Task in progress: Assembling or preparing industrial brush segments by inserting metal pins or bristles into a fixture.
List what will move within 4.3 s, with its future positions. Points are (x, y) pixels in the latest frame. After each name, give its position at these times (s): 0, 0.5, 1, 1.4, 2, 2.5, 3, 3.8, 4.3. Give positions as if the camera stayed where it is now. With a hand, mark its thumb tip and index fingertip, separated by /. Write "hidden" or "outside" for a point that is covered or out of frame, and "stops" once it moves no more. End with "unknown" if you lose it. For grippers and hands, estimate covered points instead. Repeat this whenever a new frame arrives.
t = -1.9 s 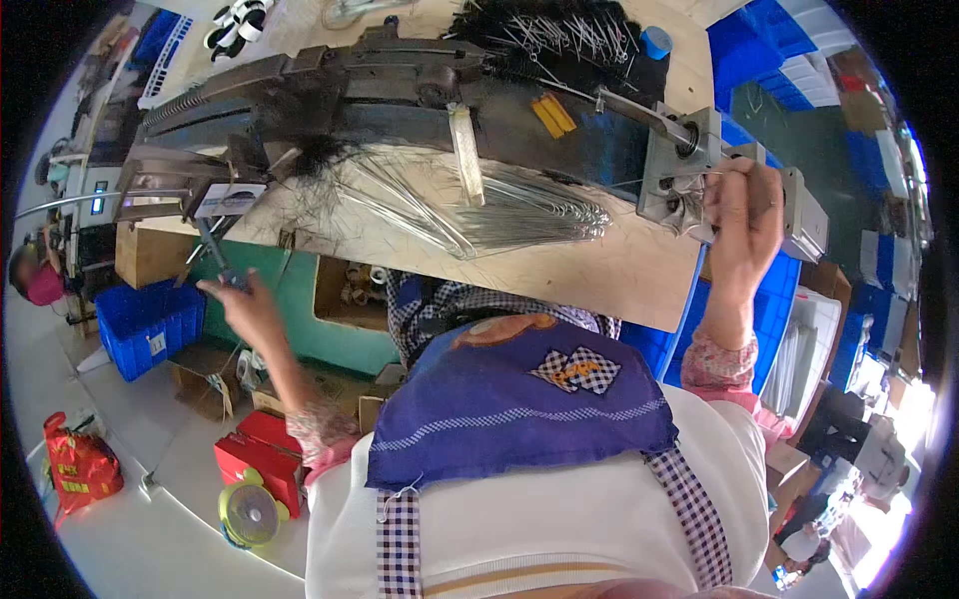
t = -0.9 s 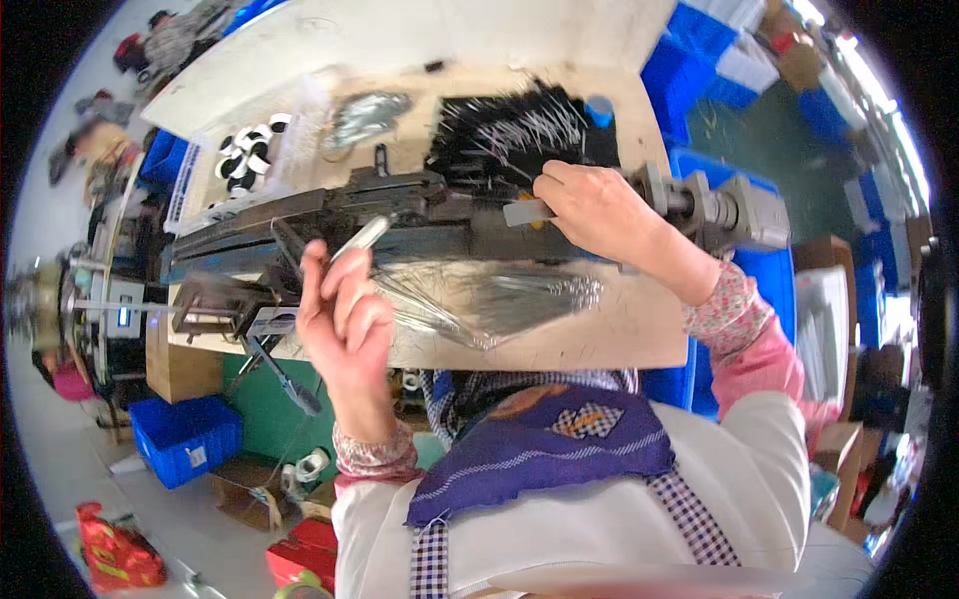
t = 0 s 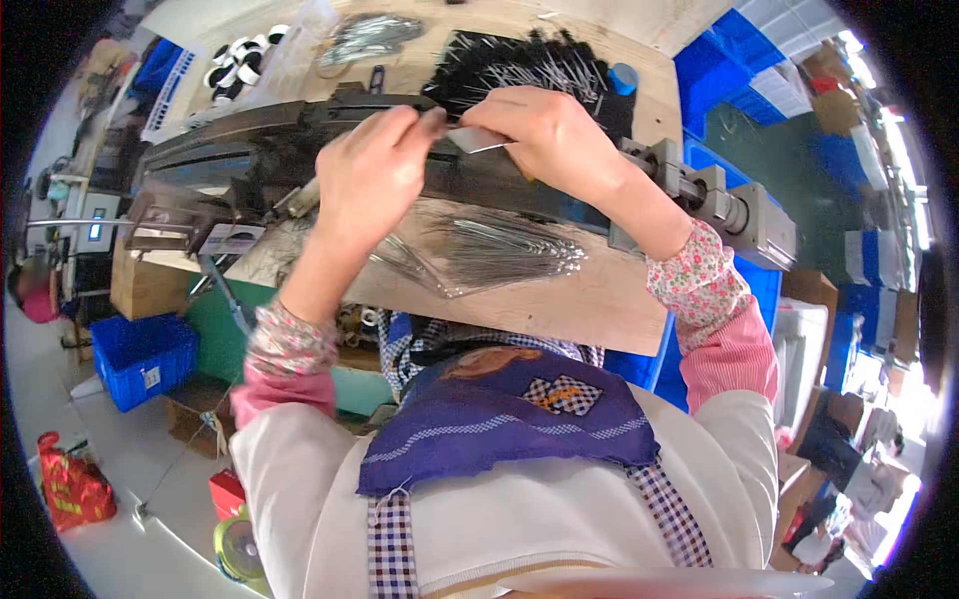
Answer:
small yellow tray: (527, 160) (527, 160) (524, 160) (568, 234) (522, 114) (507, 125) (472, 125) (459, 119) (483, 138)
flat grey metal plate: (478, 139) (453, 117) hidden hidden hidden (513, 77) (477, 121) (485, 115) (578, 137)
whitish clamp lever: (300, 201) (432, 178) (436, 199) stops
left hand: (423, 136)/(430, 126) (412, 157)/(453, 182) (275, 215)/(298, 215) (383, 188)/(405, 197) (495, 135)/(508, 151) (475, 117)/(514, 137) (416, 130)/(497, 119) (393, 127)/(463, 134) (447, 123)/(480, 123)
right hand: (491, 136)/(476, 121) (453, 125)/(457, 111) (537, 155)/(549, 141) (575, 211)/(590, 200) (531, 103)/(506, 86) (507, 106)/(490, 96) (513, 135)/(492, 107) (514, 145)/(517, 113) (526, 167)/(527, 149)

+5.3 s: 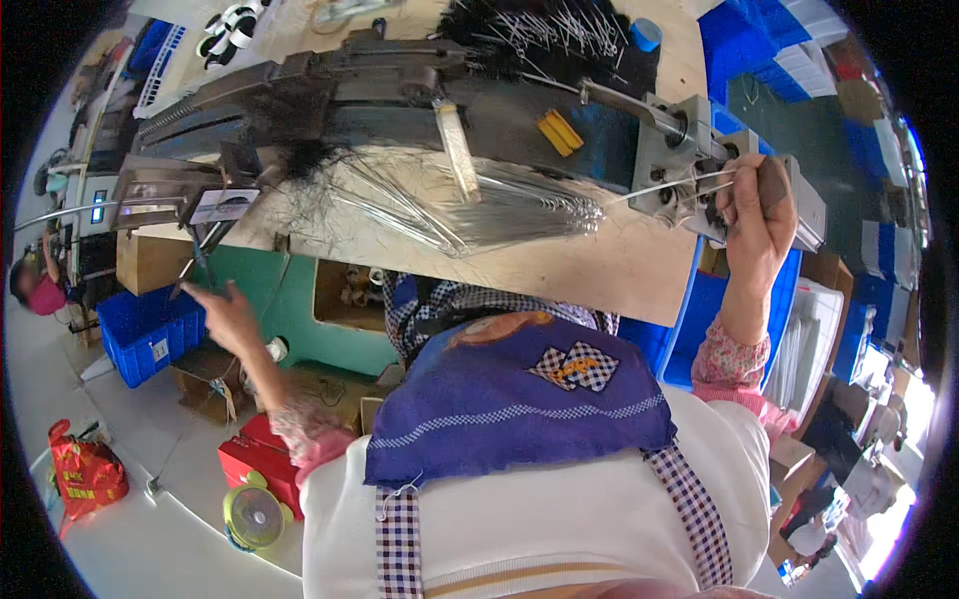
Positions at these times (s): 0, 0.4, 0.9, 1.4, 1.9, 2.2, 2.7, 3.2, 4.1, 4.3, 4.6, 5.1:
small yellow tray: (560, 132) (560, 132) (560, 132) (560, 132) (560, 132) (560, 132) (560, 132) (568, 128) (526, 62) (524, 81) (516, 73) (494, 73)
flat grey metal plate: (772, 184) (578, 177) (547, 93) (525, 76) (499, 58) (469, 67) (471, 84) hidden hidden hidden (528, 38) (515, 56)
whitish clamp lever: (457, 150) (457, 150) (426, 115) (327, 137) (327, 137) (316, 127) (425, 143) (437, 145) stops
blue-handled lever: (208, 282) (247, 295) stops
U-shaped brush wire: (521, 73) (521, 73) (518, 76) (598, 8) hidden hidden hidden hidden hidden hidden hidden hidden
U-shaped brush wire: (674, 183) (508, 196) (350, 75) (577, 102) (465, 55) (468, 56) (474, 60) stops
left hand: (229, 284)/(184, 284) (511, 238)/(511, 240) (404, 108)/(430, 108) (560, 117)/(560, 114) (402, 80)/(410, 72) (315, 90)/(361, 90) (464, 156)/(451, 143) (277, 169)/(297, 173) (496, 77)/(513, 96) (498, 79)/(519, 99) (467, 59)/(550, 72) (410, 74)/(505, 63)
right hand: (737, 170)/(733, 157) (551, 173)/(546, 155) (583, 101)/(583, 91) (622, 10)/(633, 13) (493, 66)/(500, 51) (489, 71)/(489, 62) (493, 86)/(486, 80) (571, 125)/(581, 109) (546, 65)/(530, 49) (527, 71)/(510, 63) (506, 51)/(496, 42) (550, 61)/(538, 45)

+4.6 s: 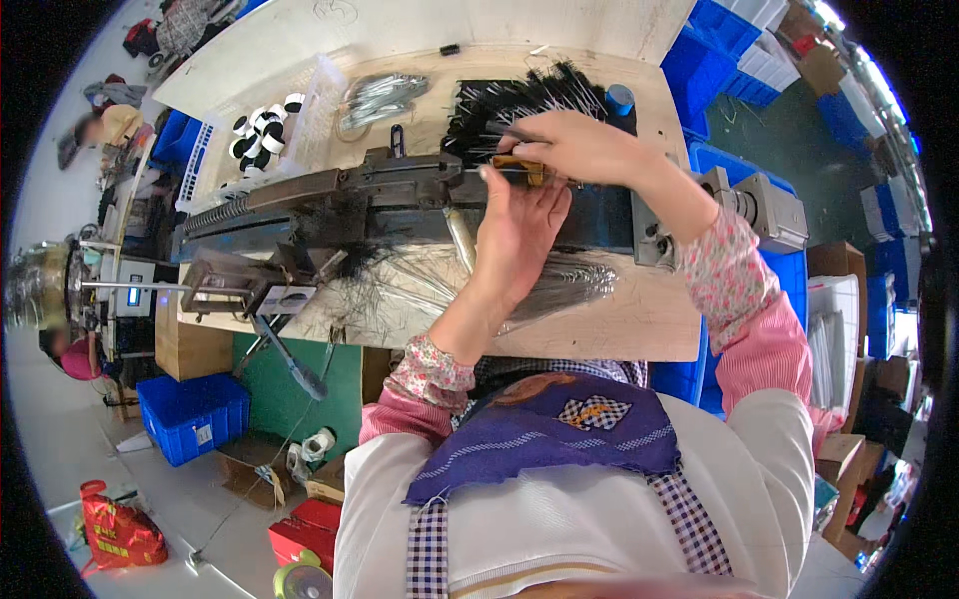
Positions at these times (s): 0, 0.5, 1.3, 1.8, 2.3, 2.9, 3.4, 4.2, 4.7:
small yellow tray: (520, 168) (498, 171) (498, 167) (493, 166) (489, 165) (544, 216) stops
flat grey metal plate: (524, 135) (517, 154) (499, 147) (485, 170) (534, 234) (571, 287) (588, 287) (606, 299) (629, 281)
blue-handled lever: (307, 380) (307, 380) (307, 380) (307, 380) (307, 380) (307, 380) (276, 369) (304, 377) (304, 377)
bundle of bent wires: (423, 291) (423, 291) (423, 291) (423, 291) (423, 291) (423, 291) (423, 291) (455, 364) (571, 276)
left hand: (480, 164)/(547, 161) (436, 182)/(510, 162) (433, 172)/(509, 159) (430, 180)/(505, 165) (429, 155)/(494, 163) (493, 303)/(515, 261) (289, 362)/(256, 362) (440, 347)/(452, 327) (564, 296)/(562, 252)
right hand: (509, 151)/(499, 142) (545, 154)/(533, 142) (528, 148)/(513, 137) (518, 171)/(503, 164) (531, 182)/(514, 149) (581, 285)/(568, 275) (579, 294)/(579, 281) (597, 303)/(597, 281) (626, 295)/(627, 276)

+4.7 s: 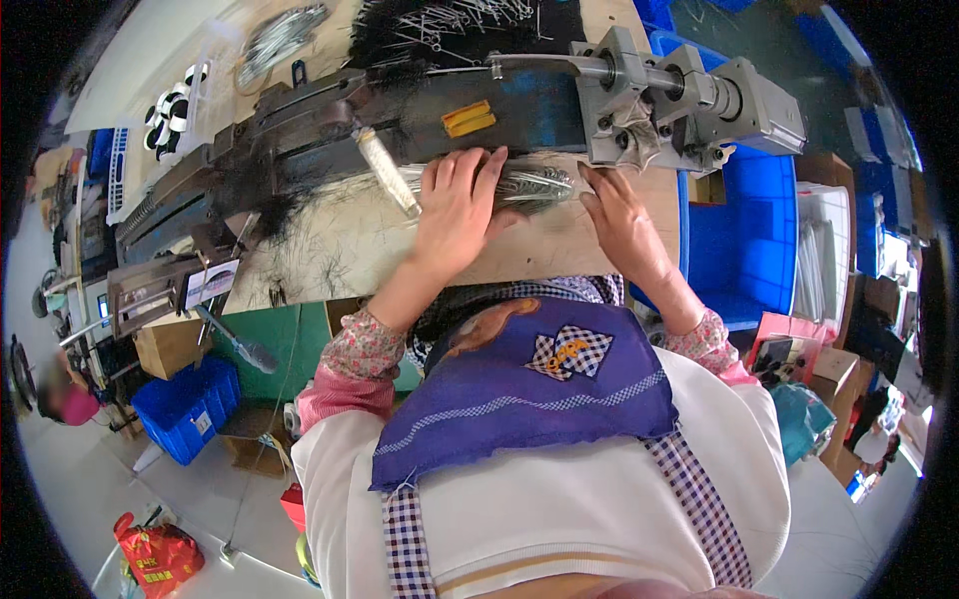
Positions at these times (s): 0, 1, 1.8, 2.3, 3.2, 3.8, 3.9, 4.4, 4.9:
small yellow tray: (468, 118) (468, 118) (468, 118) (468, 118) (468, 118) (468, 118) (468, 118) (472, 105) (612, 157)
flat grey metal plate: (587, 180) hidden (548, 146) (434, 87) (437, 50) (382, 77) (373, 86) hidden hidden
whitish clamp lever: (387, 172) (387, 172) (387, 172) (350, 154) (259, 195) (296, 171) (370, 172) stops
U-shaped brush wire: (437, 70) (437, 70) (437, 70) (392, 74) hidden hidden hidden hidden hidden
U-shaped brush wire: hidden (563, 184) (452, 197) (286, 129) hidden hidden hidden (382, 82) (382, 82)
left hand: (511, 206)/(500, 156) (407, 306)/(402, 282) (415, 272)/(424, 265) (342, 155)/(372, 175) (398, 82)/(397, 82) (312, 153)/(365, 150) (403, 150)/(398, 144) (248, 235)/(270, 225) (340, 157)/(357, 157)
right hand: (586, 197)/(585, 174) (594, 181)/(597, 173) (504, 168)/(494, 157) (470, 86)/(462, 76) (446, 72)/(440, 53) (379, 89)/(375, 72) (379, 94)/(374, 81) (486, 93)/(483, 80) (610, 142)/(619, 138)

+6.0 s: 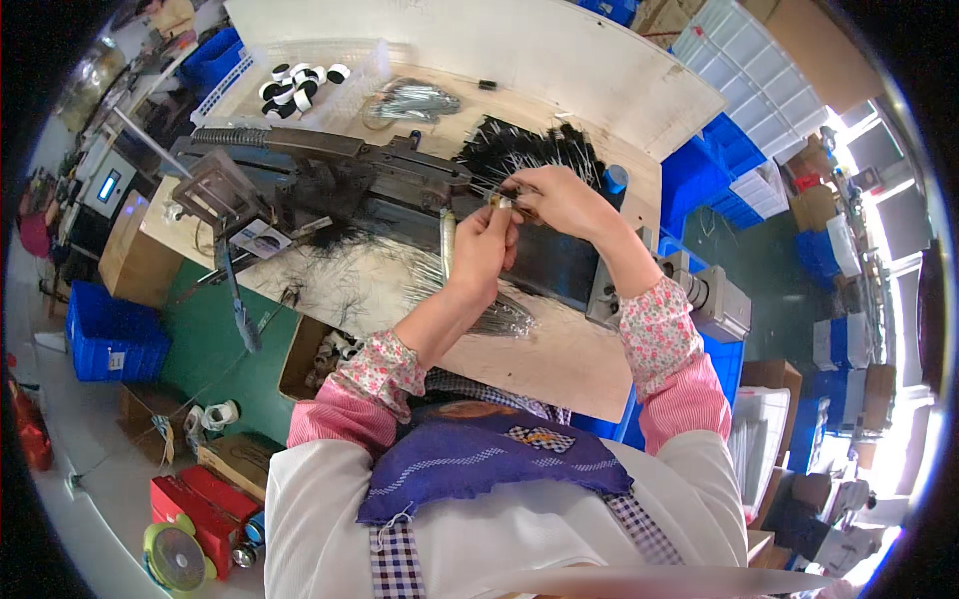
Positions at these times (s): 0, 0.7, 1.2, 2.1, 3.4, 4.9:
small yellow tray: (509, 201) (493, 194) (488, 192) (485, 179) (536, 242) (536, 242)
flat grey metal plate: hidden (522, 170) (494, 188) hidden (634, 330) hidden
blue-handled lever: (246, 326) (246, 326) (246, 326) (246, 326) (196, 331) (246, 323)
U-shaped brush wire: (487, 190) (487, 190) (487, 190) (487, 190) (487, 190) (552, 158)
U-shaped brush wire: hidden hidden hidden hidden (576, 316) (553, 238)
left hand: (504, 201)/(515, 221) (442, 177)/(511, 194) (443, 188)/(500, 193) (438, 173)/(479, 199) (215, 327)/(177, 317) (544, 248)/(535, 254)
right hand: (519, 201)/(508, 190) (544, 193)/(528, 163) (517, 195)/(509, 185) (508, 217)/(513, 196) (610, 319)/(615, 312) (564, 182)/(575, 165)

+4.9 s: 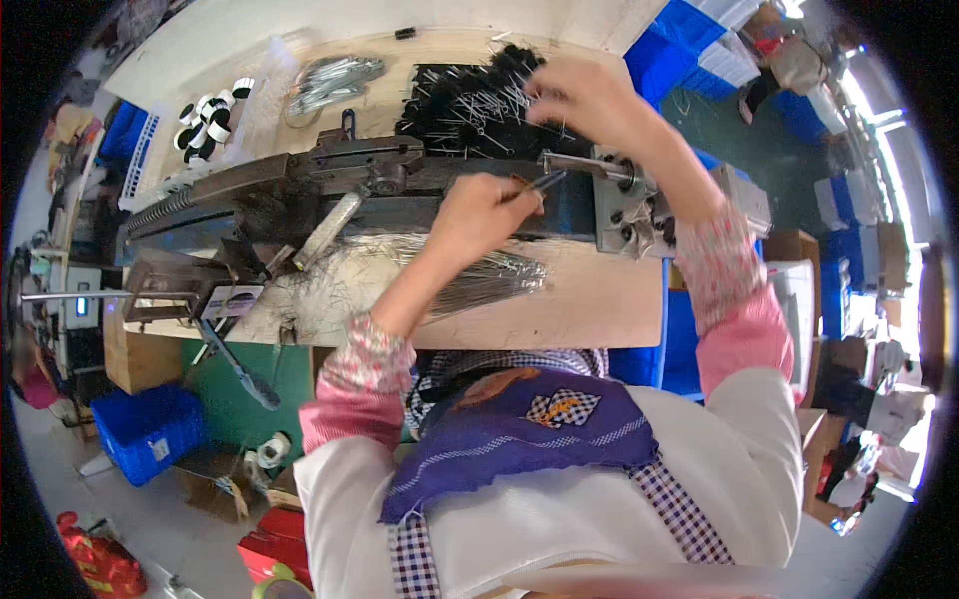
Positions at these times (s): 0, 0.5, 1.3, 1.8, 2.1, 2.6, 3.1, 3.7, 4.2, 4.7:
small yellow tray: (521, 193) (521, 193) (519, 189) (518, 188) (526, 203) (565, 139) (479, 144) (453, 155) stops
flat grey metal plate: hidden (468, 147) (435, 153) hidden hidden hidden (486, 99) (462, 135) (470, 140) (466, 148)
whitish clamp lever: (328, 229) (328, 229) (418, 227) (422, 222) (422, 222) (422, 222) (422, 222) hidden hidden hidden
U-shaped brush wire: (539, 183) (440, 151) (464, 153) (478, 154) (478, 154) (478, 154) (478, 154) hidden hidden hidden
left hand: (533, 195)/(524, 202) (425, 175)/(433, 162) (456, 229)/(439, 236) (261, 271)/(281, 267) (486, 210)/(494, 239) (462, 154)/(481, 171) (450, 147)/(482, 170) (389, 166)/(469, 145) (391, 153)/(459, 139) (376, 164)/(448, 145)
right hand: (532, 114)/(538, 91) (472, 152)/(466, 137) (458, 155)/(445, 135) (517, 181)/(534, 169) (539, 197)/(543, 187) (584, 142)/(573, 123) (481, 128)/(469, 125) (496, 143)/(476, 125) (501, 141)/(484, 132) (497, 159)/(481, 131)

